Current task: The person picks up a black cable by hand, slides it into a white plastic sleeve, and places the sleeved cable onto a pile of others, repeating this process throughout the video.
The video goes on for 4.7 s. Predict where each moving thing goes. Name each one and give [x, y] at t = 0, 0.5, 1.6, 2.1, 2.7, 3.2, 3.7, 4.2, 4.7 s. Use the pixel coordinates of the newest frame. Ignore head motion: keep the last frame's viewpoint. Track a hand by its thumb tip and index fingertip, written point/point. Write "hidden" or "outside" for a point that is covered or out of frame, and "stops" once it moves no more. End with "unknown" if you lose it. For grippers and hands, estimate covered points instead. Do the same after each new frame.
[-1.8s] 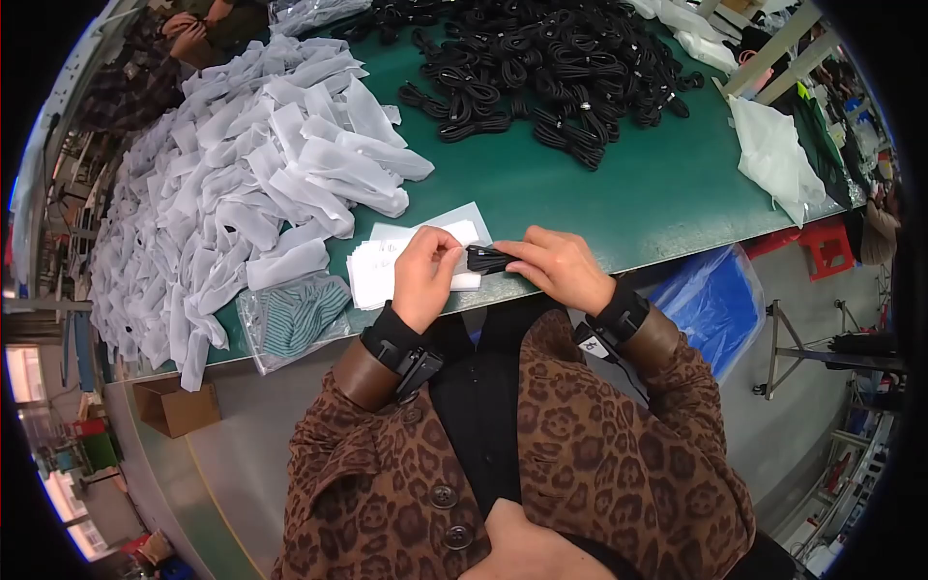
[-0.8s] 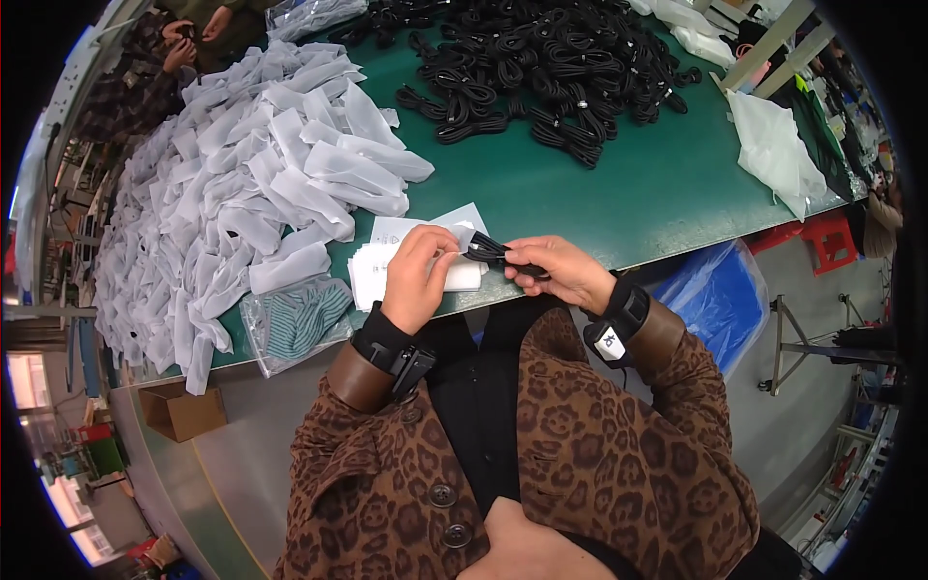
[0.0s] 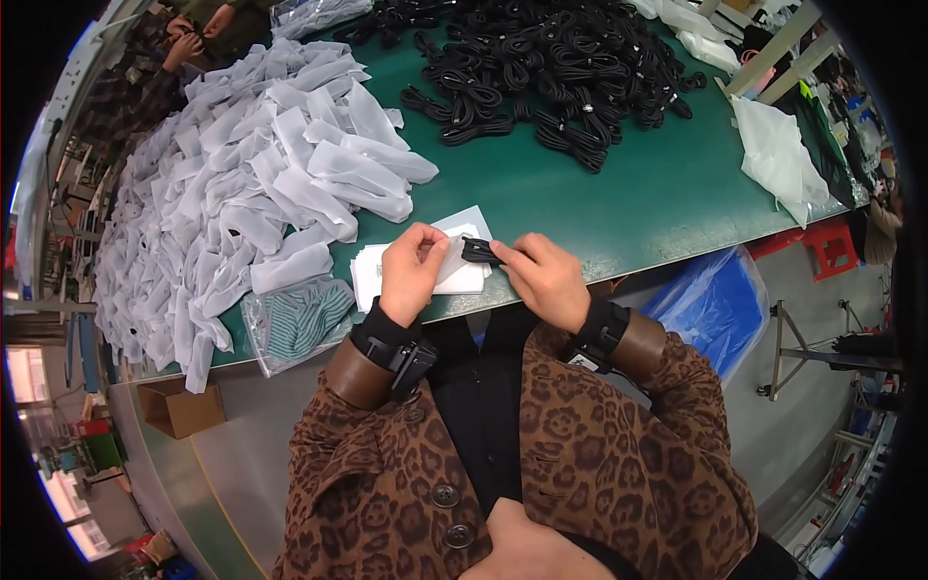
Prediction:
coiled black cable: [496, 254] [525, 226] [482, 262] [471, 219] hidden hidden hidden hidden hidden
white plastic sleeve: [406, 262] [406, 261] [450, 264] [463, 237] [329, 152] stops
coiled black cable: hidden hidden hidden hidden [585, 144] [525, 212] [509, 248] [506, 248] [513, 266]
white plastic sleeve: hidden hidden hidden hidden [430, 261] [410, 265] [408, 268] [407, 266] [418, 245]
left hand: [446, 243]/[443, 244] [454, 251]/[450, 249] [462, 249]/[458, 244] [443, 207]/[449, 205] [394, 219]/[386, 197] [465, 262]/[460, 257] [458, 259]/[453, 253] [454, 260]/[451, 256] [470, 264]/[469, 259]
right hand: [510, 268]/[497, 244] [527, 241]/[527, 213] [498, 257]/[495, 235] [481, 236]/[487, 196] [579, 162]/[583, 144] [539, 228]/[538, 214] [523, 262]/[520, 243] [520, 262]/[515, 243] [511, 265]/[506, 269]

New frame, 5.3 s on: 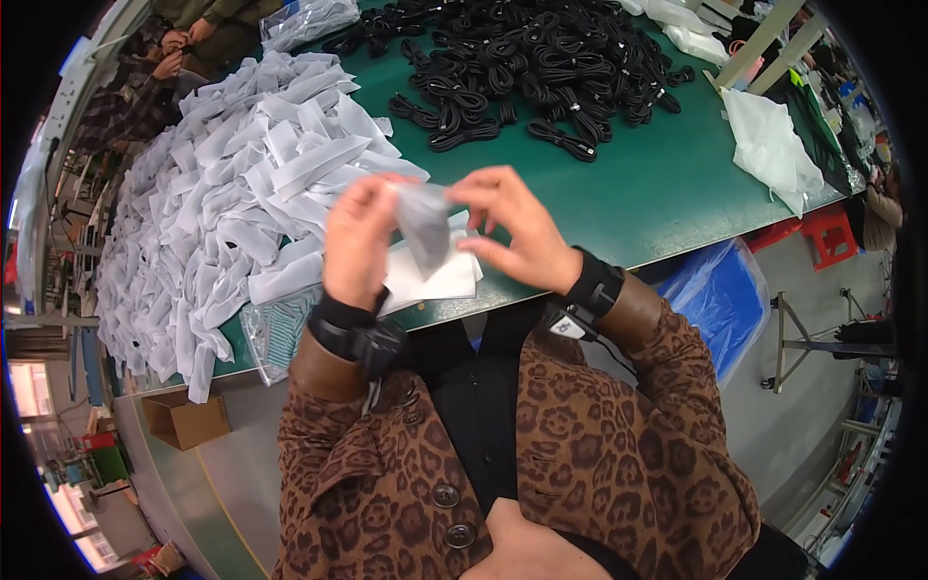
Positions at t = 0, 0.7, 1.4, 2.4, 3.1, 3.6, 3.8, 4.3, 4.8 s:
white plastic sleeve: [423, 229] [368, 149] stops
coiled black cable: [561, 139] [532, 192] [497, 267] hidden hidden hidden hidden hidden hidden
white plastic sleeve: [432, 278] [397, 270] [397, 264] [311, 159] [330, 173] [330, 173] [330, 173] hidden hidden
coiled black cable: [464, 136] [464, 136] [464, 136] [464, 136] [490, 220] [490, 264] [486, 261] hidden hidden
white plastic sleeve: hidden hidden hidden [411, 271] [397, 272] [395, 268] [394, 257] [330, 155] [313, 154]
left hand: [385, 188]/[391, 186] [460, 271]/[456, 264] [457, 261]/[455, 258] [290, 169]/[293, 157] [454, 266]/[447, 259] [453, 263]/[451, 261] [456, 258]/[455, 257] [289, 164]/[314, 159] [454, 271]/[451, 255]
right hand: [468, 232]/[467, 196] [552, 194]/[553, 181] [501, 265]/[493, 251] [480, 144]/[470, 121] [508, 234]/[493, 208] [506, 271]/[487, 251] [493, 255]/[483, 246] [448, 146]/[430, 120] [466, 143]/[467, 137]

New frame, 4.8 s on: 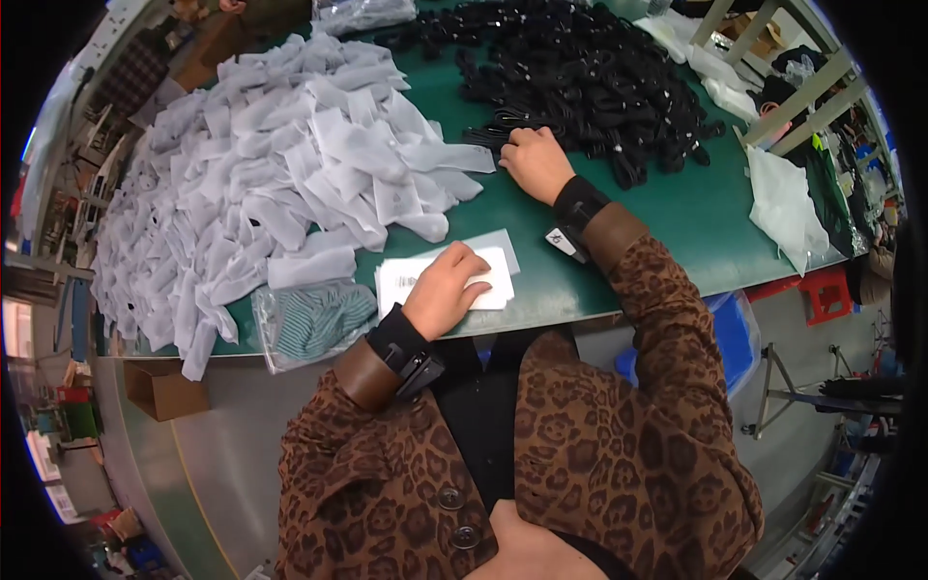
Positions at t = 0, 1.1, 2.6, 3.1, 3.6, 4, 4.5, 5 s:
coiled black cable: [519, 136] [533, 262] [481, 249] hidden hidden hidden hidden hidden
white plastic sleeve: [435, 278] [431, 279] [483, 288] [374, 144] hidden hidden hidden hidden
coiled black cable: hidden [544, 170] [544, 170] [544, 170] [563, 172] [531, 255] [515, 288] [528, 274]
white plastic sleeve: hidden hidden hidden [445, 285] [430, 280] [426, 281] [426, 279] [435, 258]
left hand: [484, 289]/[482, 273] [481, 271]/[476, 268] [466, 220]/[485, 221] [316, 145]/[328, 137] [491, 297]/[490, 283] [480, 283]/[474, 280] [477, 277]/[473, 273] [487, 268]/[485, 263]
right hand: [506, 166]/[508, 160] [532, 280]/[536, 254] [501, 256]/[497, 261] [558, 160]/[557, 136] [551, 193]/[561, 182] [545, 268]/[551, 248] [536, 300]/[534, 283] [525, 279]/[518, 257]

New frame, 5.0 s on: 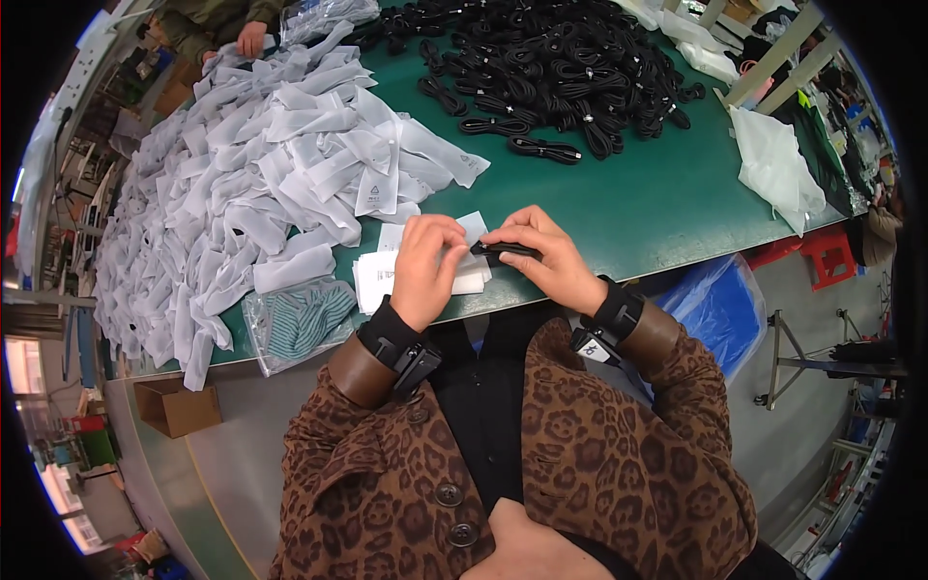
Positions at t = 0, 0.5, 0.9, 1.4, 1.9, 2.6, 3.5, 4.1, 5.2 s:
coiled black cable: [502, 251] [465, 219] hidden hidden hidden hidden hidden hidden hidden
white plastic sleeve: [406, 244] [462, 237] [423, 212] hidden hidden hidden hidden hidden hidden
coiled black cable: [545, 149] [545, 149] [545, 149] [557, 172] [539, 193] [518, 237] [504, 259] [499, 268] [497, 249]
left hand: [462, 250]/[458, 244] [441, 204]/[450, 202] [354, 179]/[370, 172] [322, 308]/[315, 294] [299, 301]/[289, 297] [469, 264]/[465, 259] [462, 261]/[458, 260] [459, 265]/[457, 260] [451, 258]/[446, 255]
right hand: [502, 256]/[492, 234] [490, 233]/[488, 214] [489, 189]/[482, 170] [574, 195]/[566, 166] [554, 216]/[543, 179] [525, 252]/[520, 215] [518, 275]/[507, 242] [516, 281]/[497, 251] [506, 261]/[510, 243]

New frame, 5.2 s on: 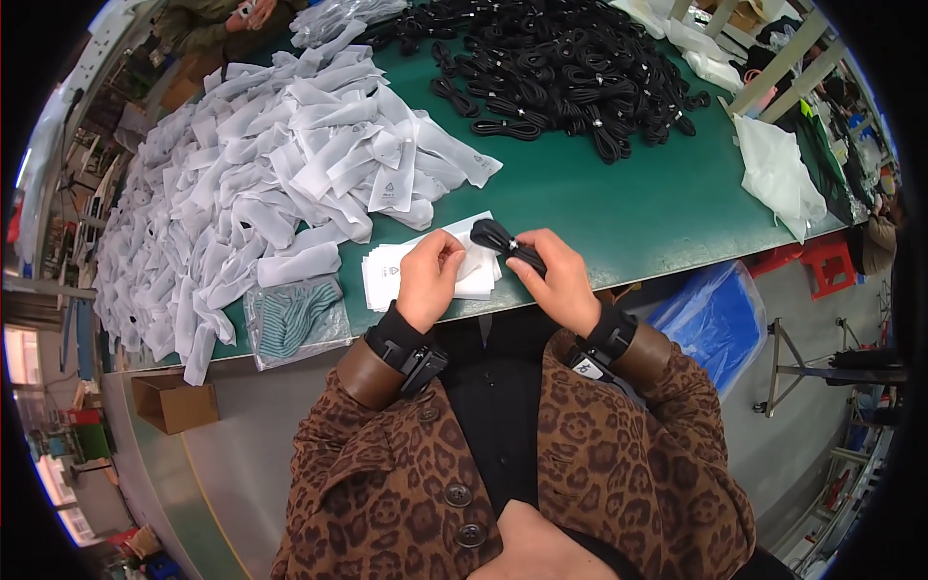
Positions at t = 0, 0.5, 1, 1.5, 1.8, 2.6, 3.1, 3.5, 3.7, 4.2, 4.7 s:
coiled black cable: [508, 246] [505, 249] [515, 203] hidden hidden hidden hidden hidden hidden hidden hidden
white plastic sleeve: [412, 268] [403, 240] [482, 230] [317, 107] [309, 134] hidden hidden hidden hidden hidden hidden
coiled black cable: [506, 129] [506, 129] [506, 129] [506, 129] [519, 129] [517, 248] [517, 254] [458, 208] hidden hidden hidden
white plastic sleeve: hidden hidden hidden [416, 269] [418, 269] [415, 267] [418, 244] [448, 222] [347, 116] [353, 151] [353, 151]
coiled black cable: hidden hidden hidden hidden hidden [604, 134] [604, 134] [604, 134] [605, 126] [586, 167] [522, 247]
white plastic sleeve: hidden hidden hidden hidden hidden hidden hidden hidden [433, 264] [416, 264] [414, 264]
left hand: [460, 255]/[455, 252] [460, 249]/[462, 241] [484, 207]/[478, 204] [264, 120]/[253, 105] [468, 263]/[465, 245] [470, 261]/[467, 260] [478, 256]/[477, 253] [431, 192]/[430, 196] [320, 129]/[319, 121] [479, 266]/[475, 259] [469, 259]/[465, 258]
right hand: [515, 259]/[520, 241] [505, 250]/[501, 240] [525, 203]/[519, 185] [527, 126]/[522, 108] [524, 147]/[517, 128] [531, 262]/[521, 236] [521, 255]/[509, 234] [519, 217]/[504, 190] [596, 135]/[605, 119] [589, 182]/[606, 176] [539, 267]/[547, 248]

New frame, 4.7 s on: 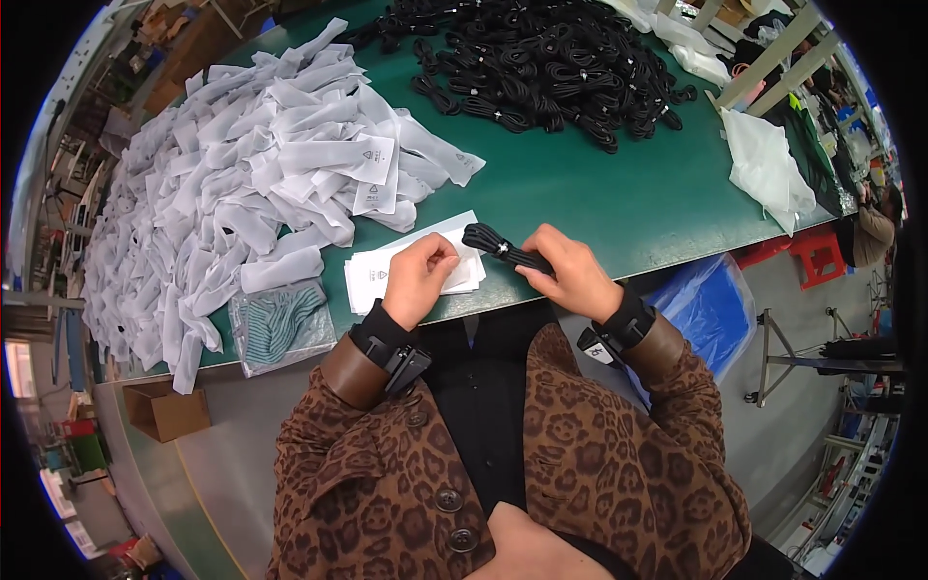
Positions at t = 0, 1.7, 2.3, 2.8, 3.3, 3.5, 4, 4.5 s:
white plastic sleeve: [397, 268] [380, 184] [324, 127] [324, 127] [324, 127] [324, 127] [324, 127] hidden
coiled black cable: hidden hidden [550, 123] [517, 238] [511, 280] [504, 263] [464, 243] hidden
white plastic sleeve: hidden [419, 271] [399, 270] [397, 269] [402, 248] [394, 258] [434, 241] [304, 123]
left hand: [453, 261]/[448, 260] [361, 167]/[361, 164] [467, 276]/[461, 263] [453, 262]/[449, 259] [467, 268]/[466, 267] [463, 261]/[461, 258] [440, 228]/[434, 224] [269, 125]/[266, 113]
right hand: [524, 268]/[531, 249] [494, 178]/[489, 153] [545, 140]/[552, 129] [548, 237]/[540, 232] [528, 273]/[519, 275] [519, 277]/[510, 262] [482, 261]/[467, 245] [561, 137]/[556, 120]

